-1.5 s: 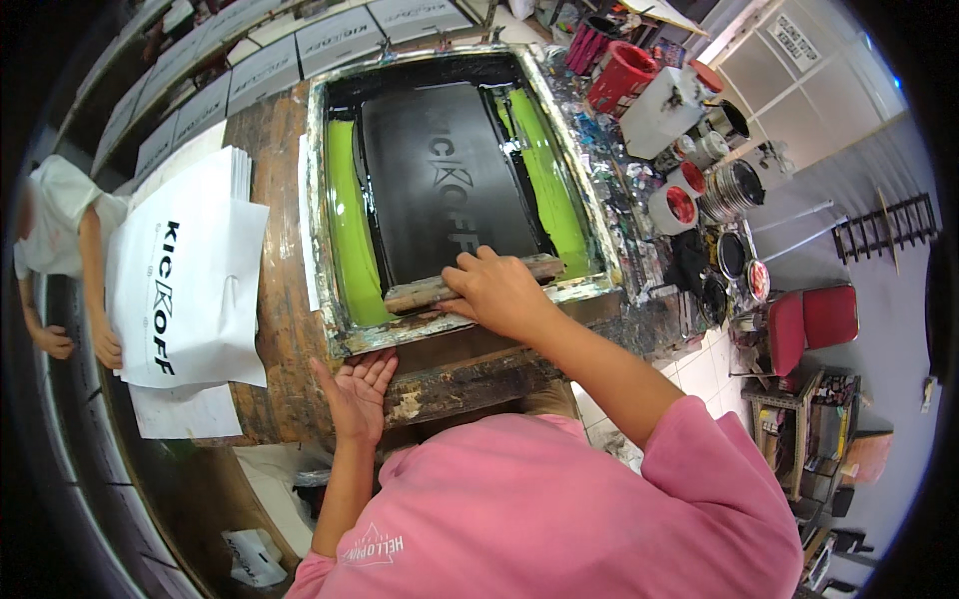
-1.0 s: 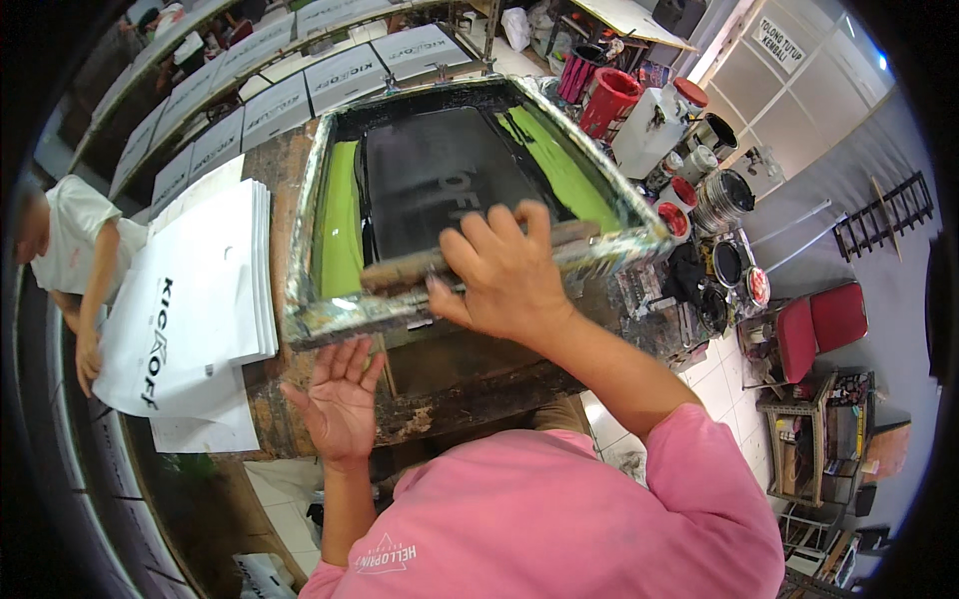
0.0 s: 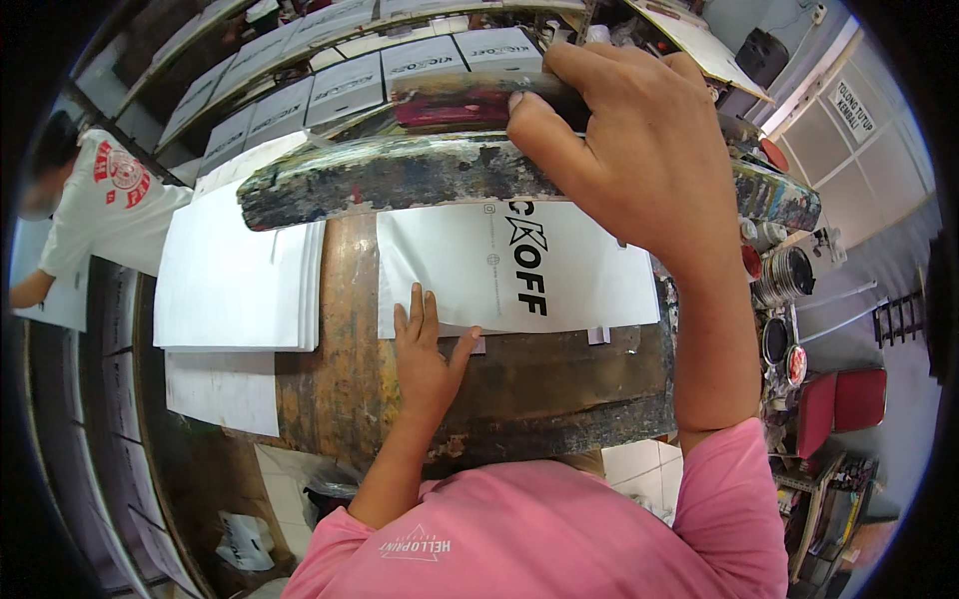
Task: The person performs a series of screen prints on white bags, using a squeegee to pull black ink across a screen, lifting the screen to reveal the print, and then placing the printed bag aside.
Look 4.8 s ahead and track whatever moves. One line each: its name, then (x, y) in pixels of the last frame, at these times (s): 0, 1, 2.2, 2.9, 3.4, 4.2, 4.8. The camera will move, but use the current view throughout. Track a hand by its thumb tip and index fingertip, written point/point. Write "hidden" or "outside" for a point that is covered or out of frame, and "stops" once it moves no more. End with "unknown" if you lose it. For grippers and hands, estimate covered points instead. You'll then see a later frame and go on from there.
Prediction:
wooden squeegee: (532, 102) (560, 118) (556, 88) (551, 86) (578, 43) (568, 242) (530, 353)
ink-stained screen printing frame: (517, 157) (522, 153) (529, 135) (543, 133) (584, 93) (536, 237) (519, 250)
white bag with handle cutout: (517, 267) (515, 258) (490, 232) (280, 269) (231, 264) stops
left hand: (470, 332)/(428, 297) (401, 293)/(392, 278) (306, 237)/(308, 224) (214, 279)/(193, 274) (568, 354)/(543, 287) (235, 366)/(349, 284) (354, 390)/(423, 383)
right hand: (532, 111)/(570, 91) (540, 120)/(584, 116) (533, 89)/(576, 88) (534, 84)/(579, 76) (532, 15)/(593, 71) (514, 254)/(549, 185) (507, 375)/(512, 344)

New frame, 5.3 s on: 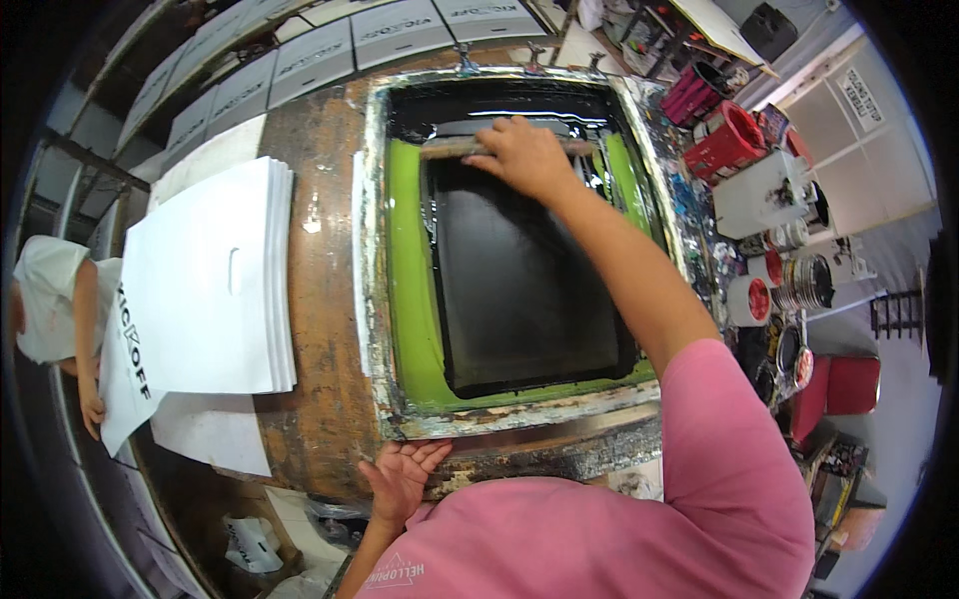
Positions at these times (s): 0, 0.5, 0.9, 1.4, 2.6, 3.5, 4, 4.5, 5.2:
wooden squeegee: (506, 148) (507, 164) (564, 397) (673, 213) (632, 20) (642, 123) (562, 350) (538, 387) (498, 112)
ink-stained screen printing frame: (517, 247) (520, 251) (551, 280) (628, 316) (481, 159) (505, 205) (508, 300) (527, 254) (512, 233)
white bag with handle cutout: (562, 325) (562, 325) (562, 325) (562, 325) (337, 335) (228, 318) (189, 320) stops
left hand: (346, 465)/(404, 440) (337, 458)/(400, 436) (319, 456)/(393, 433) (468, 386)/(400, 341) (221, 373)/(183, 345) (157, 366)/(120, 362) (323, 450)/(401, 371) (363, 429)/(434, 407) (364, 446)/(445, 415)
right hand: (469, 162)/(487, 142) (464, 178)/(488, 162) (521, 416)/(545, 377) (609, 215)/(687, 175) (686, 71)/(676, 5) (675, 121)/(703, 74) (542, 372)/(565, 275) (510, 402)/(515, 366) (472, 118)/(494, 110)

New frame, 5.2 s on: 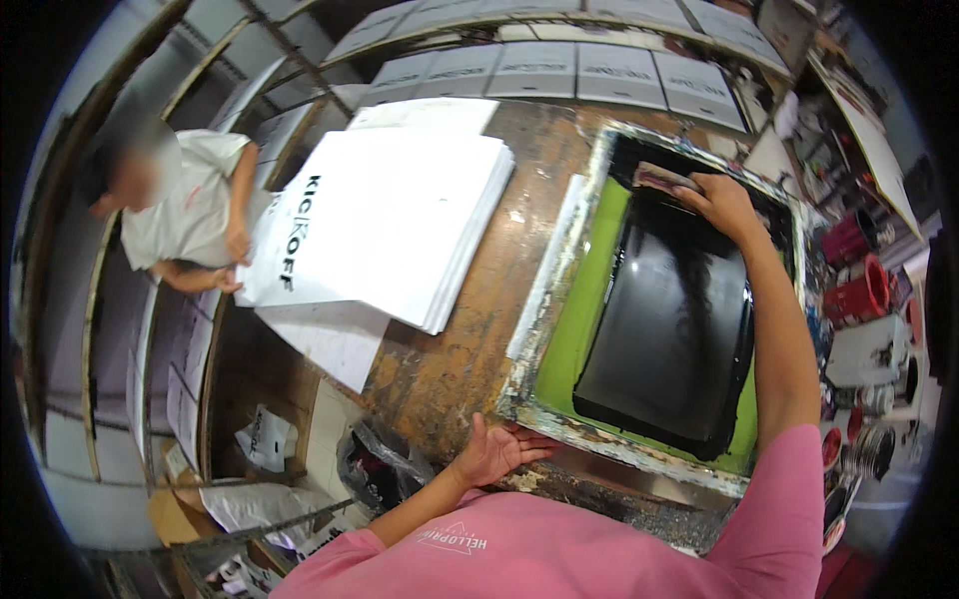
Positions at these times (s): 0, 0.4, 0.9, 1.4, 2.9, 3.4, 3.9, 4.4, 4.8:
wooden squeegee: (697, 195) (687, 286) (745, 382) (821, 287) hidden hidden hidden (806, 224) (691, 397)
ink-stained screen printing frame: (674, 299) (668, 308) (730, 366) (781, 343) hidden hidden hidden (706, 250) (687, 351)
white bag with handle cutout: (658, 334) (658, 334) (658, 334) (658, 334) (539, 303) (513, 304) (478, 293) (391, 266) (389, 285)
left hand: (468, 411)/(546, 422) (478, 399)/(556, 412) (402, 381)/(552, 372) (585, 401)/(552, 340) (433, 335)/(405, 300) (412, 329)/(385, 299) (366, 295)/(343, 262) (273, 228)/(256, 207) (438, 408)/(538, 384)
right hand: (676, 191)/(693, 191) (664, 288)/(685, 276) (703, 372)/(745, 363) (814, 275)/(824, 289) unknown

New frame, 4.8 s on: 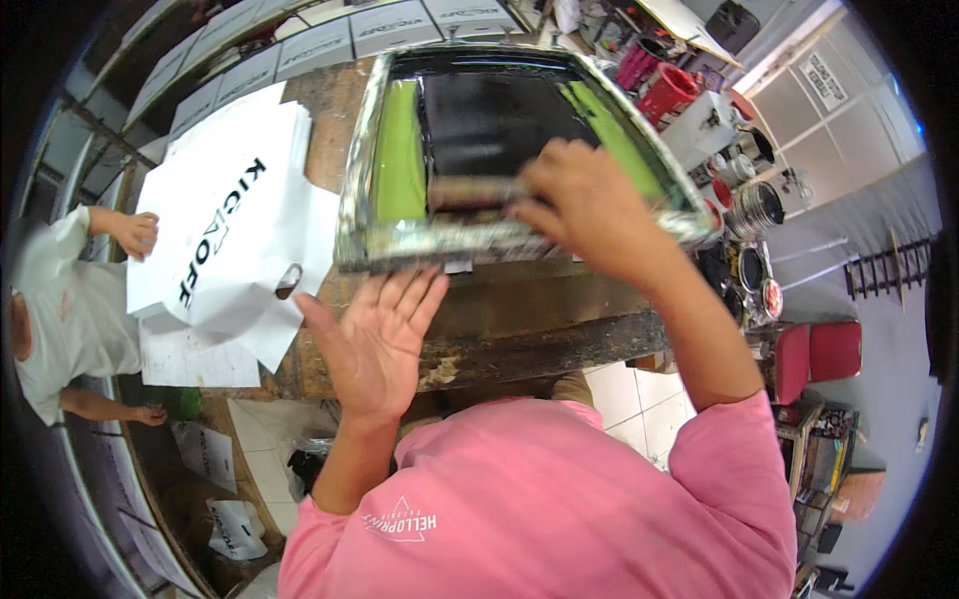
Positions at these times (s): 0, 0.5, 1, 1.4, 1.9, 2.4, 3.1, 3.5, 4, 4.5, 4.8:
wooden squeegee: (532, 190) (510, 217) (483, 80) (501, 131) (565, 134) (552, 18) outside outside (552, 1) (546, 4) (557, 6)
ink-stained screen printing frame: (502, 147) (497, 175) (495, 176) (508, 166) (524, 131) (538, 65) (514, 23) (493, 33) (492, 43) (521, 52) (551, 53)
white bag with handle cutout: (499, 176) (499, 176) (499, 176) (499, 176) (499, 176) (507, 187) (378, 184) (225, 222) (188, 251) (202, 219) (202, 219)
left hand: (309, 293)/(395, 253) (348, 324)/(410, 325) (342, 354)/(400, 329) (336, 341)/(405, 315) (293, 292)/(378, 214) (466, 272)/(404, 237) (236, 242)/(206, 215) (108, 260)/(87, 232) (110, 315)/(93, 312) (281, 201)/(271, 198) (280, 194)/(272, 169)
right hand: (513, 203)/(538, 180) (490, 236)/(493, 208) (457, 90)/(472, 82) (471, 143)/(489, 129) (536, 151)/(566, 130) (548, 14)/(574, 1) outside outside outside/(595, 1) (550, 2)/outside outside/(578, 1)

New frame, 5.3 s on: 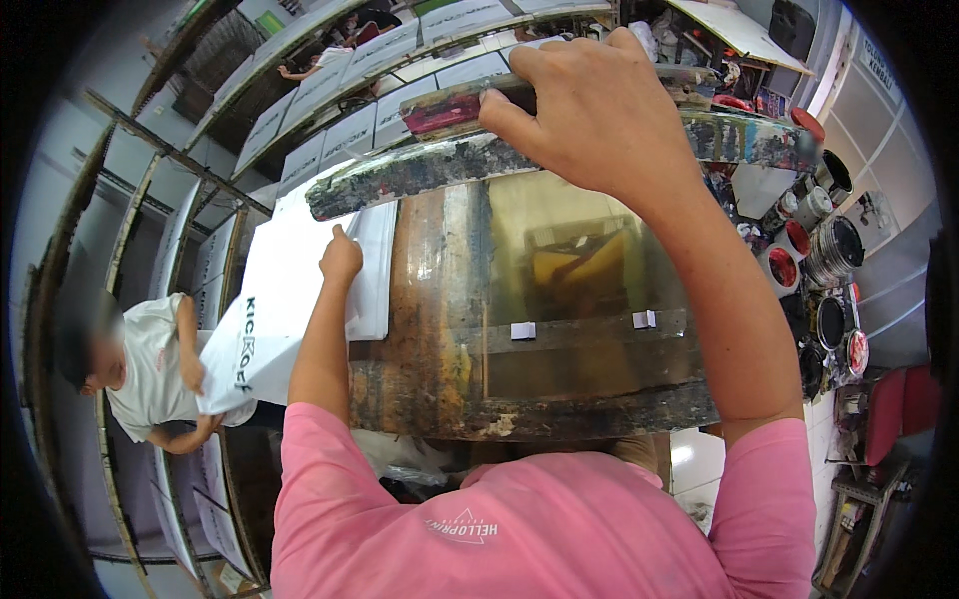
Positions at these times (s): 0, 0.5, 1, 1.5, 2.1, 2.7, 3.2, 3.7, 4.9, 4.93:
wooden squeegee: (539, 93) (540, 86) (534, 66) (529, 78) (495, 87) hidden hidden hidden (517, 69) (516, 69)
ink-stained screen printing frame: (547, 138) (552, 130) (555, 109) (550, 118) (521, 120) (525, 124) (527, 130) (517, 138) (546, 117) (544, 114)
bunch of blank white bags: (330, 270) (288, 239) (378, 265) (514, 250) (561, 245) (563, 245) (560, 249) (556, 247) (569, 236) (569, 236)
left hand: (346, 244)/(337, 233) (286, 215)/(291, 222) (478, 223)/(467, 223) (612, 205)/(599, 178) (672, 209)/(663, 185) (469, 262)/(440, 255) (457, 242)/(448, 245) (458, 233)/(452, 231) (584, 164)/(573, 148) (590, 163)/(578, 147)
right hand: (489, 98)/(535, 85) (485, 90)/(538, 81) (490, 73)/(542, 80) (488, 66)/(543, 82) (466, 74)/(532, 80) (475, 65)/(544, 95) (482, 79)/(541, 108) (474, 60)/(539, 92) (479, 55)/(538, 72) (474, 57)/(537, 74)

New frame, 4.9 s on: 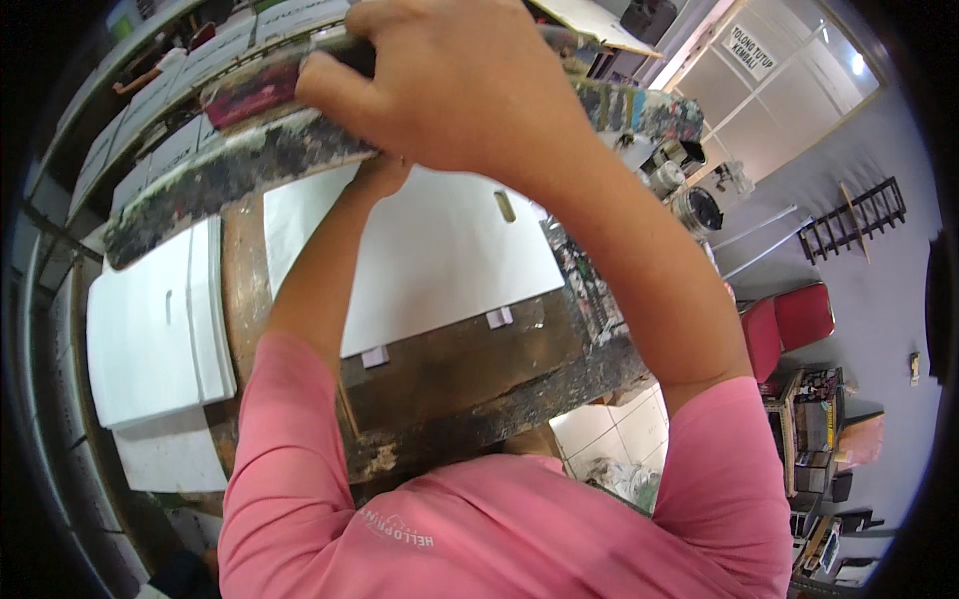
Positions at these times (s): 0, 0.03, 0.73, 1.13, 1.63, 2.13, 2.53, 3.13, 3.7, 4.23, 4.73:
wooden squeegee: (367, 57) (365, 57) (364, 30) (319, 73) (332, 83) (343, 92) (351, 99) (376, 41) (380, 82) (439, 350) (395, 202)
ink-stained screen printing frame: (397, 120) (396, 116) (410, 85) (418, 112) (341, 150) (328, 161) (374, 150) (436, 94) (407, 134) (401, 245) (404, 250)
bunch of blank white bags: (412, 252) (412, 252) (412, 252) (412, 252) (395, 260) (388, 266) (412, 263) (412, 263) (412, 263) hidden hidden
left hand: (419, 162)/(407, 145) (425, 160)/(413, 144) (450, 150)/(433, 138) (328, 308)/(320, 293) (330, 364)/(334, 351) (329, 365)/(336, 351) (349, 313)/(345, 292) (402, 189)/(389, 145) (281, 306)/(287, 243) (279, 408)/(353, 393) (295, 442)/(356, 411)
right hand: (322, 39)/(392, 61) (314, 42)/(389, 64) outside/(394, 62) (330, 37)/(410, 87) (315, 62)/(386, 99) (311, 62)/(393, 96) (325, 84)/(407, 104) (320, 25)/(409, 68) (316, 106)/(375, 57) (419, 373)/(428, 349) (375, 223)/(381, 203)

